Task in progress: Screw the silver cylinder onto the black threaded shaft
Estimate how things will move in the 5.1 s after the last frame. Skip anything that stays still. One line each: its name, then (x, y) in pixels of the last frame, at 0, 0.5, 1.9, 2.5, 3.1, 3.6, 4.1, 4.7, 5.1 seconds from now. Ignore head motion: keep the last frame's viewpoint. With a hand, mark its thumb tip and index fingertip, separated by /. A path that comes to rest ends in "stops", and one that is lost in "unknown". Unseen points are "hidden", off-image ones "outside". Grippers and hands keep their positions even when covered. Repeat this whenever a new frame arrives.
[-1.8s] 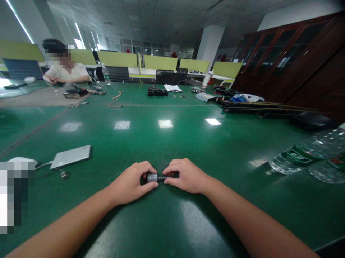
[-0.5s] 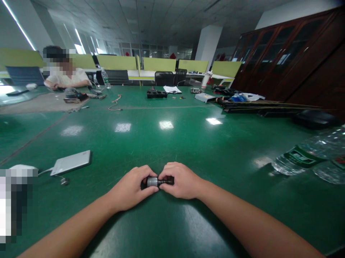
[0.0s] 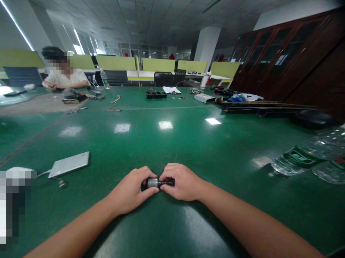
silver cylinder with shaft: (154, 183) (153, 184) (151, 181) (150, 177) (152, 176) (152, 178) stops
black coil spring: (165, 183) (165, 184) (163, 181) (160, 176) (162, 175) (163, 177) stops
left hand: (158, 189)/(158, 183) (157, 190)/(156, 184) (154, 188)/(154, 181) (152, 185)/(153, 177) (154, 181)/(154, 176) (155, 183)/(154, 178) stops
right hand: (163, 188)/(160, 185) (163, 189)/(160, 186) (168, 185)/(167, 184) (163, 181)/(160, 176) (160, 181)/(157, 177) (160, 183)/(158, 179) (160, 183)/(159, 181) (161, 183)/(161, 182) (164, 183)/(162, 181)

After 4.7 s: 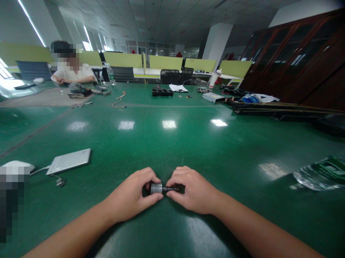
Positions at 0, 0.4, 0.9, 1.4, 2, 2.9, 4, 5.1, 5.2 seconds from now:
black coil spring: (171, 188) (170, 189) (185, 185) (170, 187) stops
right hand: (168, 194)/(167, 192) (171, 194)/(169, 191) (184, 190)/(183, 189) (169, 194)/(168, 191) (168, 194)/(163, 191) (169, 195)/(166, 193) (173, 193)/(170, 191) (167, 194)/(164, 190) (167, 195)/(164, 189)

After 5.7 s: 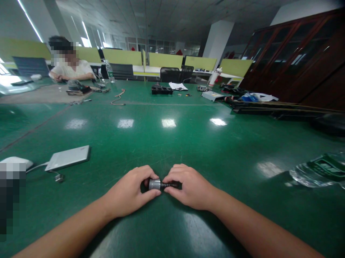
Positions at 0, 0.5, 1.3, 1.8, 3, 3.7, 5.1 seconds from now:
black coil spring: (168, 184) (169, 186) (169, 184) (182, 180) (169, 184) (170, 185) (177, 182)
right hand: (166, 190)/(163, 186) (167, 191)/(164, 187) (170, 190)/(168, 187) (180, 185)/(178, 183) (164, 189)/(161, 186) (166, 190)/(162, 188) (175, 187)/(174, 184)

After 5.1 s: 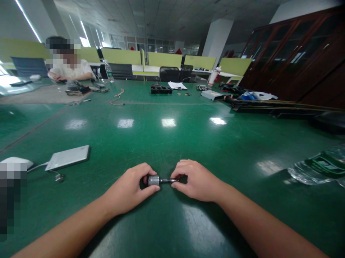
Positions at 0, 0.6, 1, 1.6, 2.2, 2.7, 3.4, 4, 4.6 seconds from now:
black coil spring: (176, 180) (175, 178) (166, 182) (168, 183) (168, 183) (168, 183) (182, 177) (165, 180) (165, 181)
right hand: (174, 185)/(172, 182) (173, 185)/(169, 180) (165, 187)/(161, 183) (163, 189)/(160, 186) (166, 189)/(162, 186) (167, 189)/(164, 186) (181, 180)/(178, 179) (167, 183)/(163, 175) (161, 186)/(158, 182)

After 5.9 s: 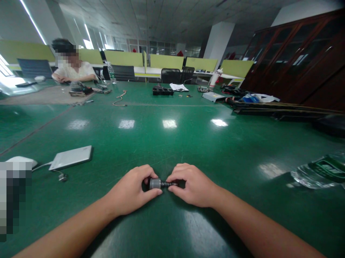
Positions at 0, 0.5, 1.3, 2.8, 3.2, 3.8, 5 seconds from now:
black coil spring: (169, 184) (169, 183) (184, 180) (171, 182) (171, 182) (170, 183) (184, 179)
right hand: (170, 188)/(165, 187) (171, 188)/(169, 185) (182, 184)/(181, 182) (168, 188)/(164, 185) (168, 187)/(165, 185) (171, 187)/(169, 183) (182, 186)/(181, 182)

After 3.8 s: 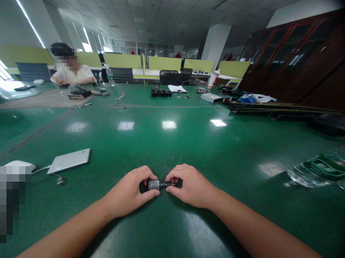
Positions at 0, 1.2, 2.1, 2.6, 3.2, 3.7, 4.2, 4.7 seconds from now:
black coil spring: (168, 184) (181, 181) (168, 184) (167, 185) (167, 185) (168, 185) (182, 180) (168, 187)
right hand: (168, 189)/(166, 185) (179, 188)/(178, 183) (163, 189)/(161, 186) (166, 190)/(163, 187) (167, 190)/(165, 188) (170, 189)/(167, 187) (182, 184)/(179, 182) (165, 192)/(163, 189)

